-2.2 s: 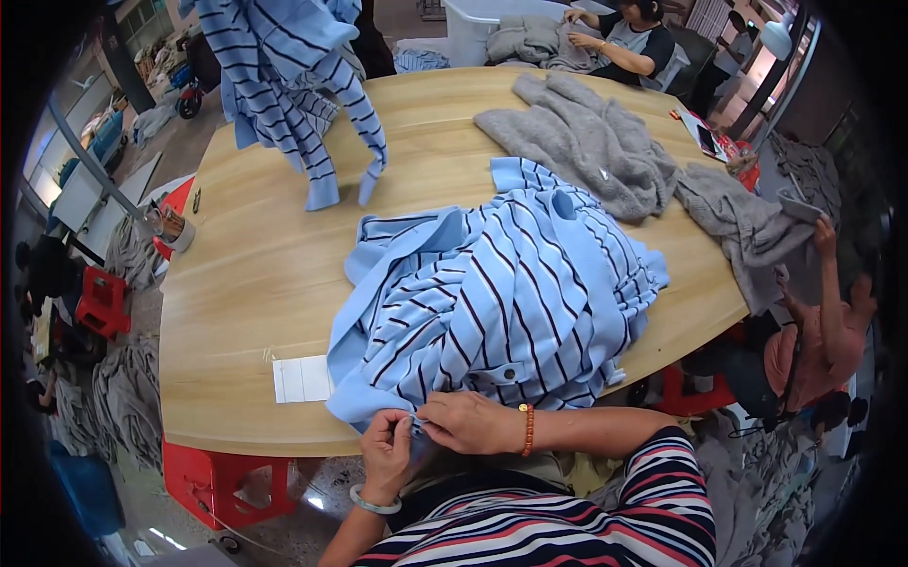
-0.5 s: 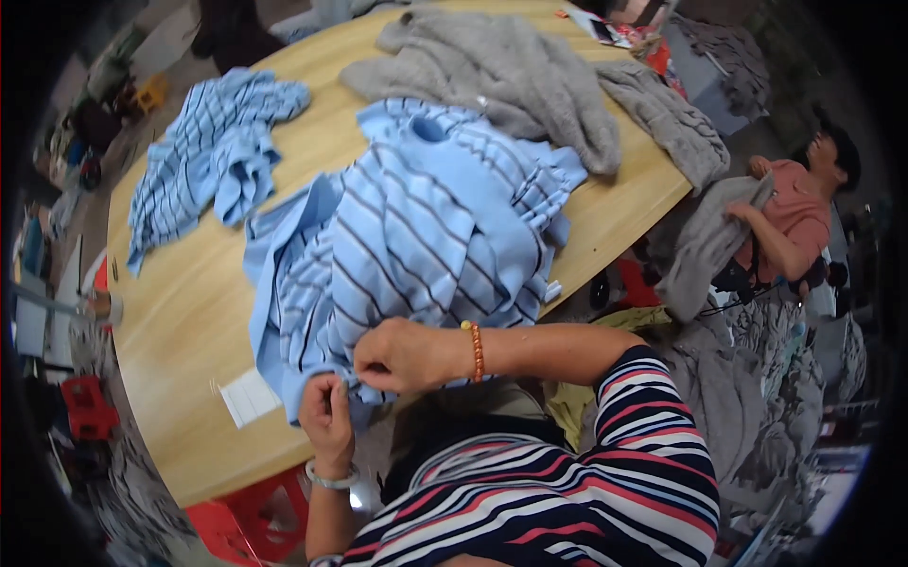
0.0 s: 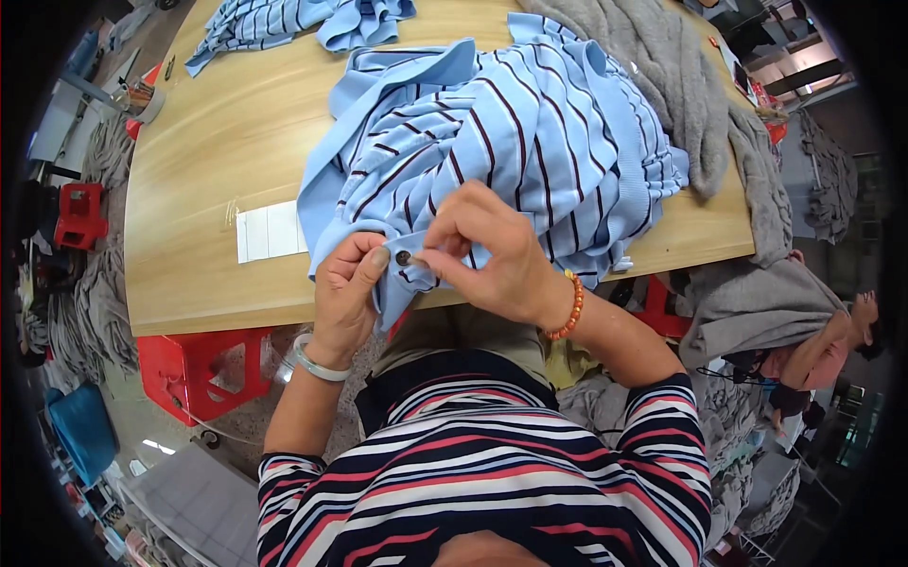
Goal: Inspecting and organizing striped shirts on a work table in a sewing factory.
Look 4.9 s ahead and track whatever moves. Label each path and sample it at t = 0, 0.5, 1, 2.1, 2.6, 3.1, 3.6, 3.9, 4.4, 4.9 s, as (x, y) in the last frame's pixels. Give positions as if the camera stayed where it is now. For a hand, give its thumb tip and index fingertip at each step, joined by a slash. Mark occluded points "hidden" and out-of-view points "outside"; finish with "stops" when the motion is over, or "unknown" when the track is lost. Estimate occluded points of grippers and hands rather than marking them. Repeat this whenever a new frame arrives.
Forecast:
light blue striped shirt: (490, 163) (535, 160) (480, 183) (181, 186) stops
light blue striped shirt: hidden hidden (691, 221) (610, 153) (663, 138) (567, 172) (542, 184) (699, 41) (497, 155) (430, 189)
left hand: (384, 254)/(392, 248) (381, 263)/(384, 263) (425, 350)/(333, 240) (373, 203)/(367, 174) (562, 236)/(546, 124) (438, 201)/(424, 152) (457, 272)/(451, 211) (143, 50)/(125, 24) (367, 228)/(307, 153) (208, 237)/(197, 192)
right hand: (429, 253)/(433, 243) (404, 296)/(412, 278) (395, 347)/(355, 290) (710, 93)/(701, 84) (768, 127)/(775, 104) (783, 117)/(805, 101) (624, 153)/(609, 115) (737, 18)/outside (639, 124)/(643, 96) (502, 186)/(473, 145)

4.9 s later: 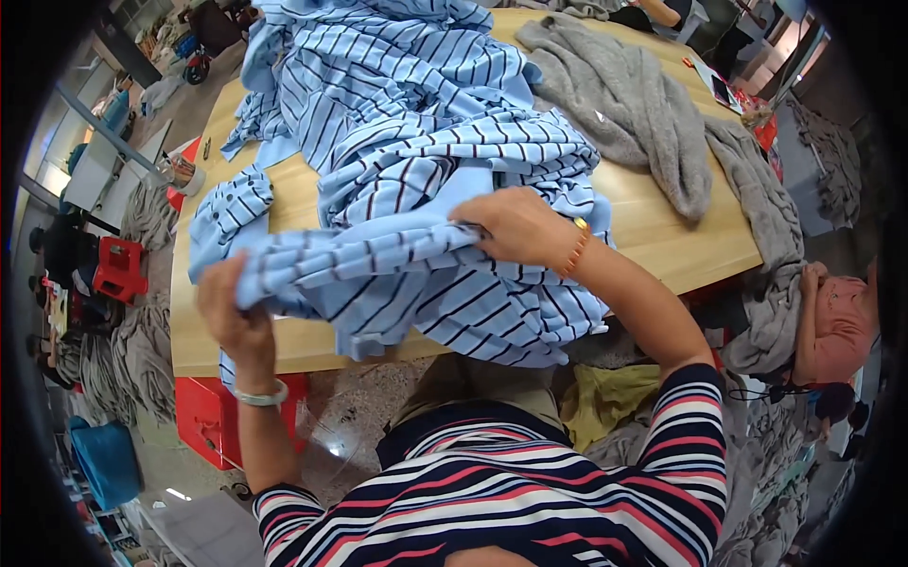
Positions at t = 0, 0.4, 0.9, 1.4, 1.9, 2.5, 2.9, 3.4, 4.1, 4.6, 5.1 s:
light blue striped shirt: (397, 248) (440, 230) (448, 255) (453, 248) (497, 232) (547, 171) (517, 153) (516, 251) (535, 173) (539, 251) (512, 219)
left hand: (250, 288)/(243, 253) (348, 352)/(348, 303) (371, 300)/(327, 270) (360, 290)/(310, 264) (509, 79)/outside (339, 170)/(342, 155) (198, 67)/(196, 39) (403, 288)/(388, 250) (338, 246)/(331, 201) (432, 267)/(407, 222) (247, 209)/(233, 188)
right hand: (476, 245)/(448, 214) (603, 135)/(584, 109) (569, 241)/(558, 213) (544, 246)/(524, 245) (567, 288)/(553, 273) (734, 115)/(711, 97) (792, 48)/(785, 42) (617, 257)/(634, 228) (732, 174)/(732, 168) (620, 182)/(632, 145) (589, 152)/(588, 135)

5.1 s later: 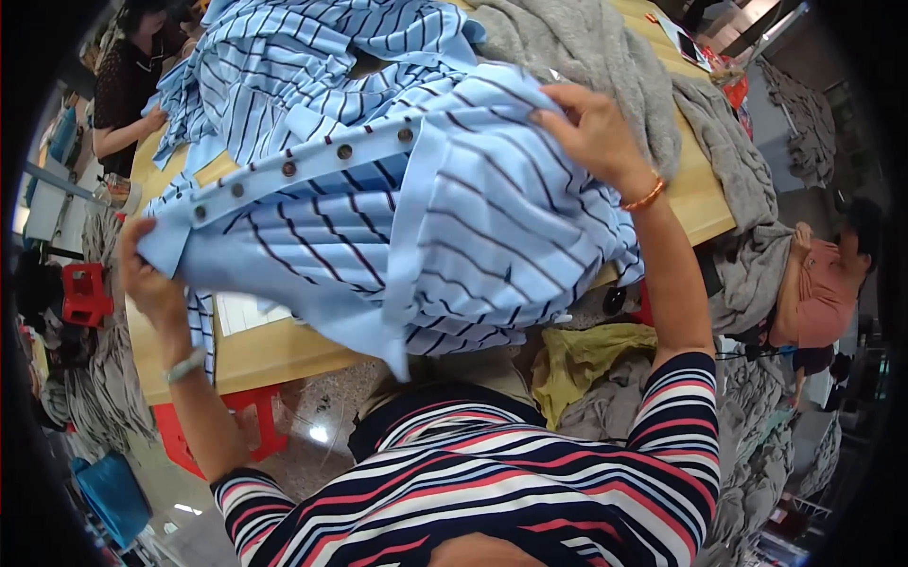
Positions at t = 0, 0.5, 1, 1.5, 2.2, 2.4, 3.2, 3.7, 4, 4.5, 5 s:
light blue striped shirt: (447, 213) (443, 216) (435, 213) (470, 230) (453, 212) (461, 206) (513, 202) (531, 210) (520, 208) (500, 200) (463, 214)
left hand: (170, 233)/(152, 215) (441, 251)/(437, 207) (465, 209)/(455, 187) (457, 237)/(458, 236) (465, 266)/(464, 247) (474, 269)/(471, 249) (441, 244)/(445, 237) (435, 264)/(436, 267) (439, 276)/(440, 263) (425, 257)/(415, 270) (430, 289)/(423, 287)
right hand: (541, 118)/(540, 98) (464, 177)/(436, 170) (470, 185)/(461, 177) (463, 219)/(460, 211) (492, 255)/(484, 241) (494, 248)/(483, 234) (477, 281)/(478, 264) (473, 278)/(470, 262) (464, 281)/(467, 270) (462, 272)/(461, 263) (467, 264)/(478, 255)

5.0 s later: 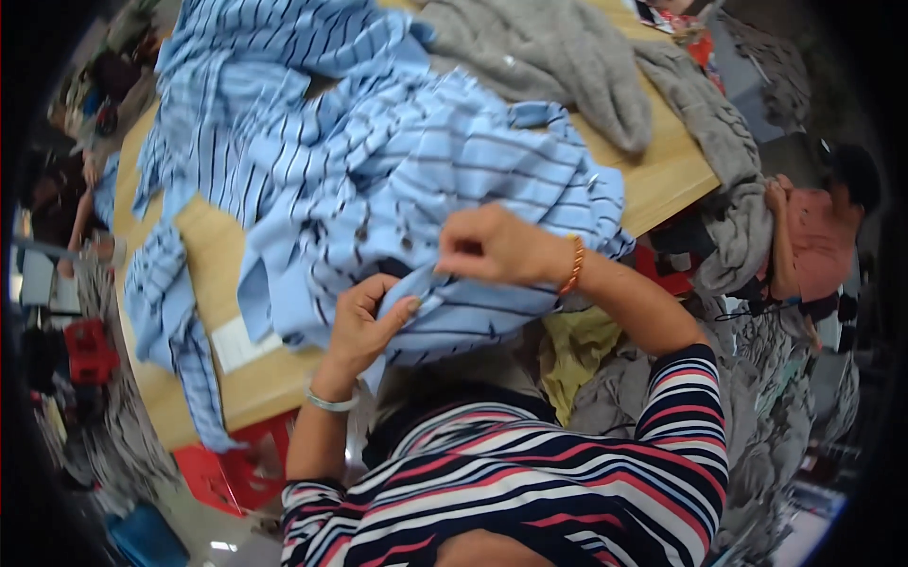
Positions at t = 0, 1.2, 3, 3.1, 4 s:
light blue striped shirt: (433, 220) (396, 217) (463, 212) (462, 212) (415, 239)
left hand: (413, 299)/(406, 299) (422, 276)/(421, 299) (409, 304)/(393, 321) (407, 302)/(391, 320) (392, 352)/(390, 343)
right hand: (444, 270)/(453, 259) (479, 318)/(463, 313) (436, 308)/(431, 298) (435, 304)/(426, 295) (410, 324)/(400, 317)

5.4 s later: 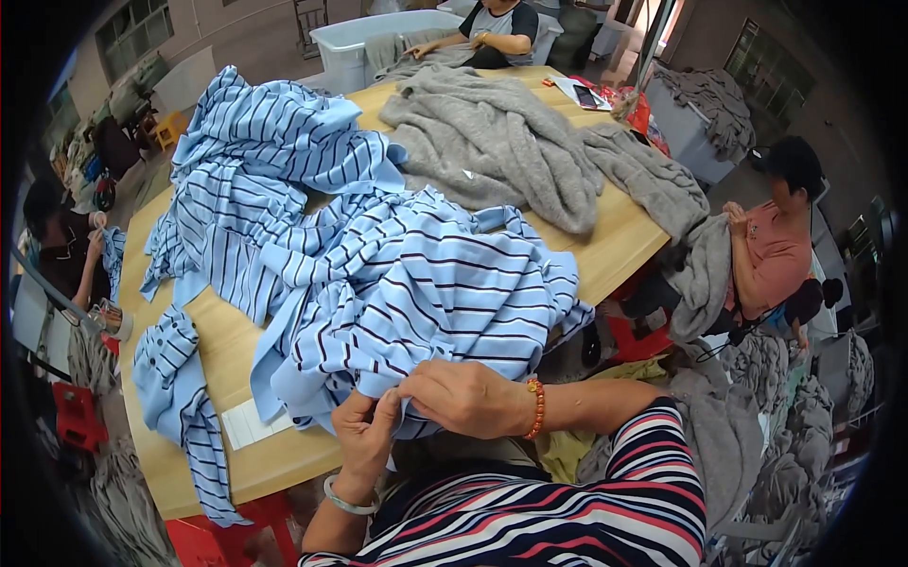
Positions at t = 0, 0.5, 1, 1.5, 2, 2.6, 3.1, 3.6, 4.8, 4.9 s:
light blue striped shirt: (433, 305) (429, 304) (404, 316) (402, 337) (397, 342) (407, 340) (394, 344) (423, 316) (434, 302) (434, 300)
left hand: (394, 392)/(400, 385) (403, 412)/(400, 395) (397, 397)/(392, 402) (391, 430)/(396, 422) (405, 450)/(397, 430) (409, 440)/(403, 429) (354, 411)/(363, 399) (369, 408)/(361, 389) (363, 392)/(365, 397) (363, 389)/(363, 396)
right hand: (425, 405)/(412, 388) (421, 404)/(413, 388) (431, 385)/(412, 382) (418, 385)/(425, 379) (422, 434)/(405, 428) (418, 425)/(407, 421) (425, 433)/(408, 430) (403, 425)/(390, 410) (396, 389)/(379, 383) (395, 390)/(381, 384)

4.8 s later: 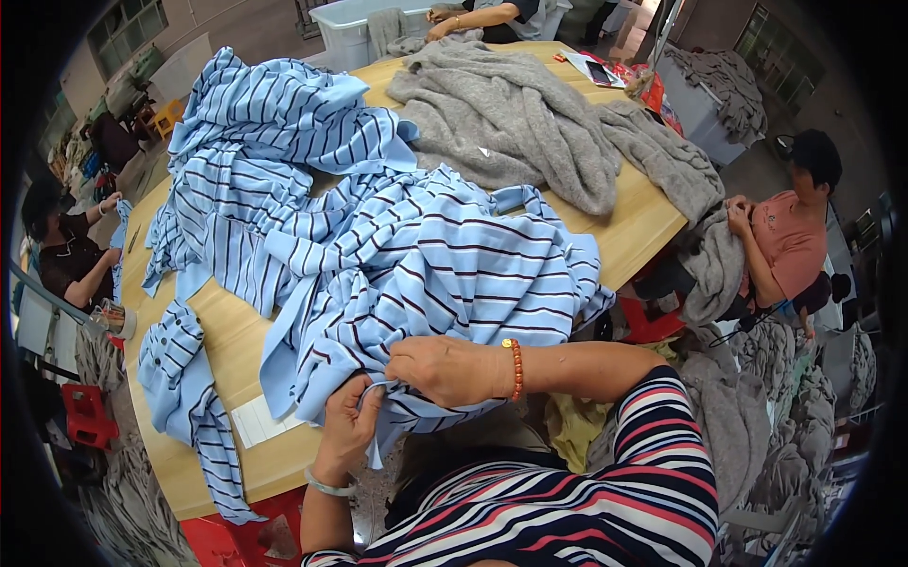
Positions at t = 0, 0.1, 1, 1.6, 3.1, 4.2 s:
light blue striped shirt: (454, 291) (454, 288) (417, 310) (405, 326) (393, 351) (405, 333)
left hand: (380, 387)/(382, 392) (380, 384)/(380, 391) (388, 381)/(395, 376) (385, 440)/(386, 429) (410, 456)/(410, 423) (385, 434)/(376, 411)
right hand: (415, 384)/(397, 378) (414, 385)/(399, 379) (407, 375)/(400, 370) (406, 395)/(411, 382) (427, 446)/(417, 445) (408, 436)/(384, 426)

